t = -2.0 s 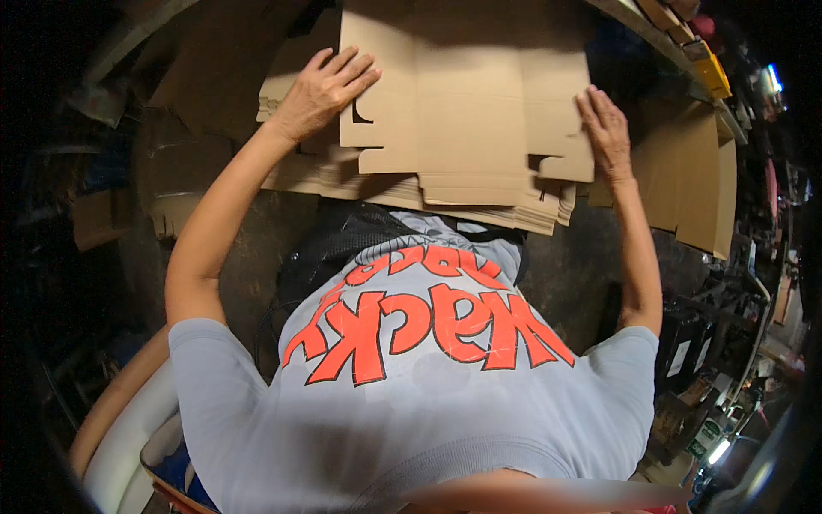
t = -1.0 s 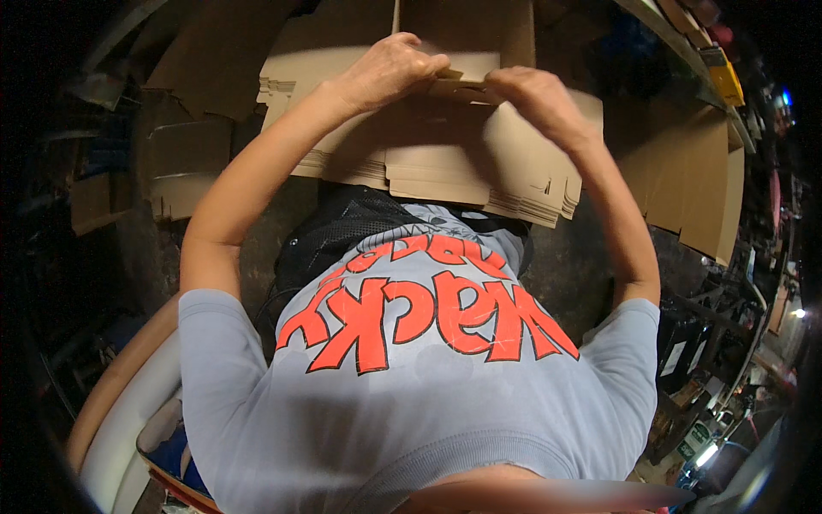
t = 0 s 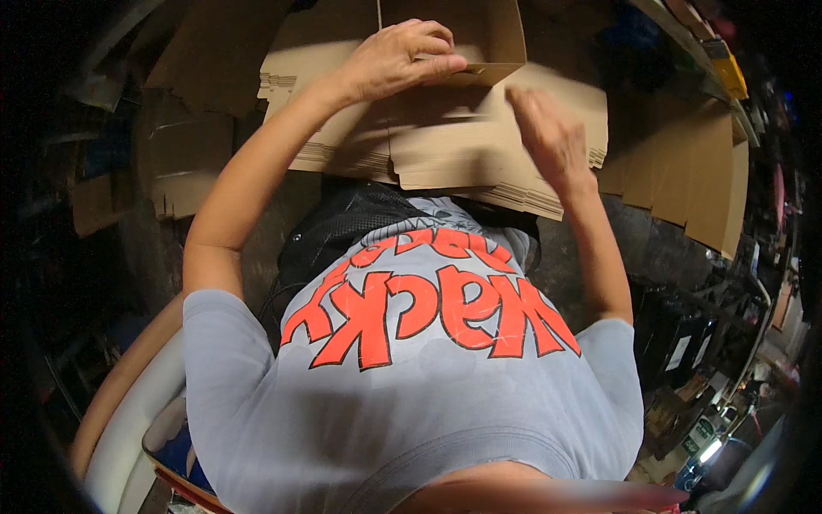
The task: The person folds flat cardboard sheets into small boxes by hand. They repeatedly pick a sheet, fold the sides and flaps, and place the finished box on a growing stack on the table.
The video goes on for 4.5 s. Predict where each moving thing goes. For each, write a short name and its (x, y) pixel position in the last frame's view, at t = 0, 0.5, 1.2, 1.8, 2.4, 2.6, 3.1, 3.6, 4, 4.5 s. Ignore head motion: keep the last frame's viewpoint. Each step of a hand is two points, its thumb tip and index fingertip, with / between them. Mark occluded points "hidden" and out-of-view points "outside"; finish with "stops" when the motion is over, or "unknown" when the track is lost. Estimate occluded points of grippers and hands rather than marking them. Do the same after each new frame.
brown cardboard sheet folded into a box: (460, 28) (456, 28) (447, 20) (451, 44) (451, 40) stops
left hand: (454, 70)/(446, 55) (431, 58)/(440, 44) (436, 45)/(429, 24) (418, 116)/(418, 93) (413, 116)/(388, 105) (409, 111)/(383, 104) (413, 116)/(388, 103) (422, 107)/(389, 100) (472, 107)/(481, 89) (478, 117)/(472, 81)
right hand: (516, 110)/(512, 96) (486, 179)/(478, 140) (471, 67)/(472, 47) (443, 135)/(465, 114) (440, 133)/(463, 110) (454, 124)/(471, 100) (498, 134)/(506, 119) (506, 133)/(507, 114) (504, 134)/(511, 109) (500, 138)/(500, 118)

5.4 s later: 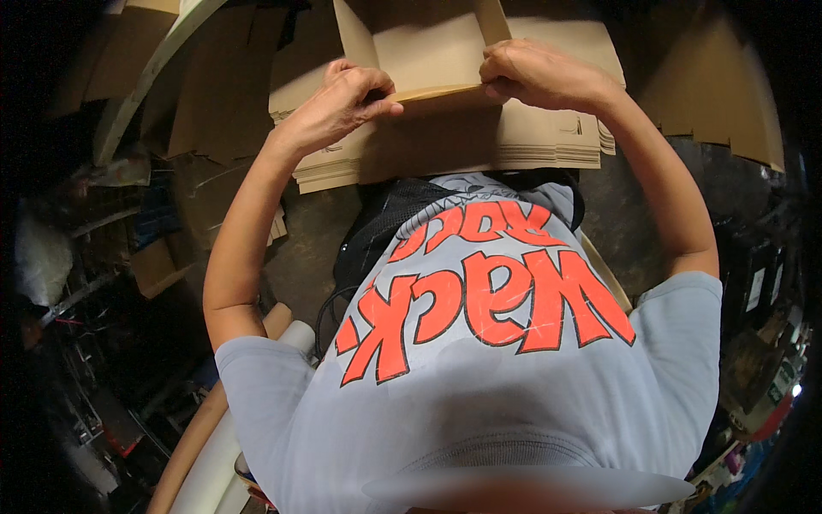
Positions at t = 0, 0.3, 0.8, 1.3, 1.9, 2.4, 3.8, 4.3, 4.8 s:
brown cardboard sheet folded into a box: (424, 31) (431, 31) (434, 35) (408, 40) (413, 51) (414, 49) (421, 50) (413, 47) (427, 33)
left hand: (403, 115)/(383, 97) (399, 115)/(378, 101) (397, 118)/(372, 109) (390, 126)/(368, 116) (396, 124)/(375, 111) (394, 122)/(378, 104) (393, 120)/(376, 113) (314, 93)/(316, 68) (310, 51)/(350, 23)
right hand: (499, 89)/(505, 87) (489, 86)/(497, 80) (473, 89)/(484, 78) (405, 102)/(424, 102) (397, 114)/(399, 115) (402, 111)/(402, 112) (443, 111)/(443, 100) (544, 29)/(524, 14) (486, 83)/(489, 56)

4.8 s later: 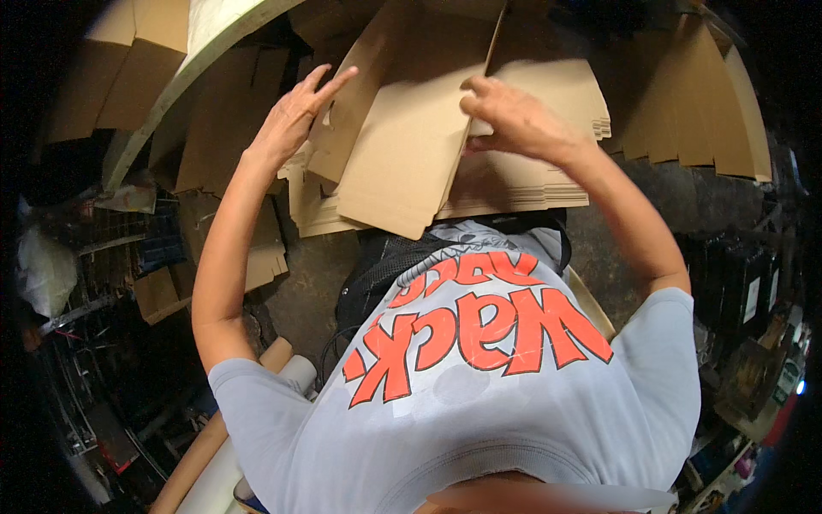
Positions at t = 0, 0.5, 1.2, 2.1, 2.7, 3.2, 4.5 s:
brown cardboard sheet folded into a box: (417, 84) (456, 52) (411, 60) (420, 62) (411, 53) (412, 77) (412, 81)
left hand: (310, 100)/(347, 73) (422, 111)/(398, 100) (427, 121)/(424, 95) (425, 115)/(446, 94) (430, 98)/(424, 87) (412, 147)/(396, 130) (418, 145)/(388, 145)
right hand: (473, 132)/(476, 105) (545, 78)/(539, 73) (491, 171)/(473, 112) (529, 172)/(509, 146) (478, 92)/(472, 57) (473, 122)/(473, 111) (502, 126)/(495, 115)

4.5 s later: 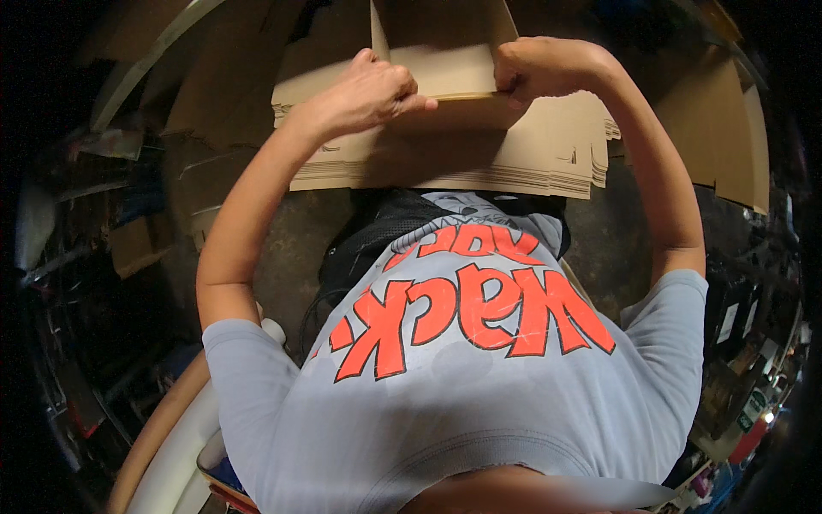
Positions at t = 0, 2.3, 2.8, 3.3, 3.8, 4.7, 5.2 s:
brown cardboard sheet folded into a box: (439, 44) (435, 29) (433, 27) (426, 28) (126, 127) outside (157, 9)
brown cardboard sheet folded into a box: (443, 141) (443, 141) (443, 141) (443, 141) (443, 141) (443, 141) (443, 72)
left hand: (435, 108)/(402, 104) (438, 125)/(441, 103) (449, 116)/(449, 109) (445, 113)/(454, 106) (218, 293)/(199, 233) (130, 64)/(147, 11) (416, 163)/(409, 112)

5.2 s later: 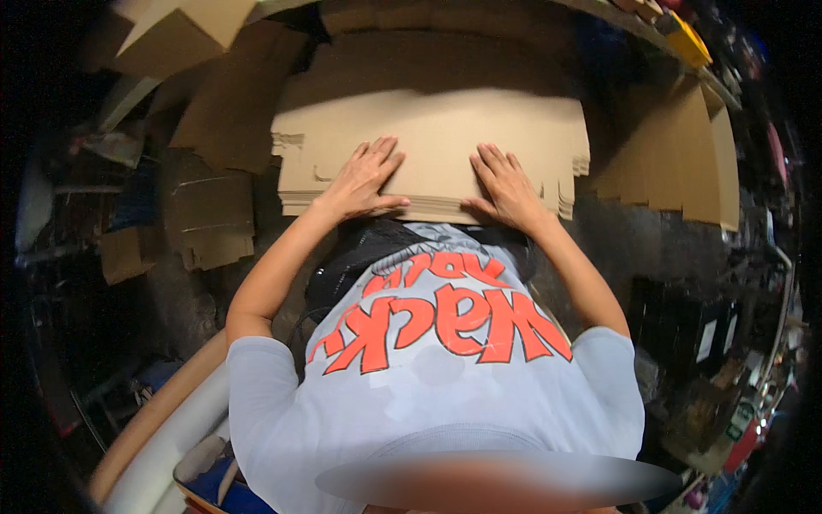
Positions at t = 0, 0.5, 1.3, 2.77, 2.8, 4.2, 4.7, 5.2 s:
brown cardboard sheet folded into a box: (432, 118) (433, 121) (431, 107) (462, 95) (464, 91) (439, 67) (440, 71) (437, 63)
left hand: (403, 199)/(400, 152) (412, 197)/(409, 182) (452, 196)/(457, 146) (360, 107)/(370, 90) (355, 103)/(368, 83) (426, 117)/(415, 106) (433, 126)/(439, 109) (438, 104)/(426, 87)
right hand: (465, 202)/(476, 156) (487, 199)/(490, 176) (449, 77)/(470, 70) (553, 47)/(554, 45) (557, 53)/(559, 51) (470, 121)/(460, 98) (485, 162)/(482, 152) (468, 113)/(463, 100)

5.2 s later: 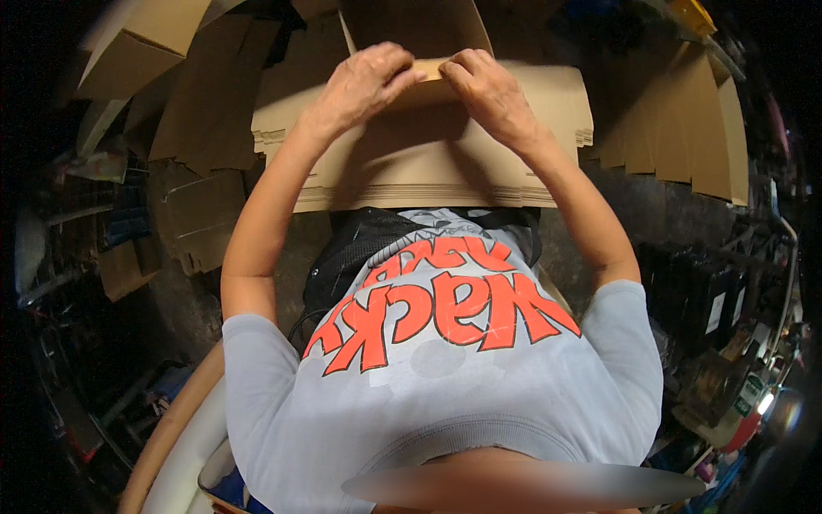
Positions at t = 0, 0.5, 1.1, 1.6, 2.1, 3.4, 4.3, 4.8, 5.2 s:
brown cardboard sheet folded into a box: (417, 33) (426, 57) (424, 59) (423, 58) (419, 60) (417, 60) (429, 63) (434, 70) (434, 68)
left hand: (423, 79)/(408, 61) (403, 142)/(396, 119) (406, 145)/(376, 130) (402, 145)/(384, 129) (406, 139)/(381, 130) (405, 145)/(377, 136) (386, 171)/(388, 145) (382, 181)/(386, 153) (388, 177)/(382, 160)
right hand: (457, 86)/(451, 72) (432, 146)/(451, 121) (435, 154)/(456, 131) (434, 153)/(451, 133) (497, 140)/(488, 123) (485, 139)/(486, 133) (411, 158)/(398, 154) (403, 168)/(399, 158) (398, 162)/(400, 159)

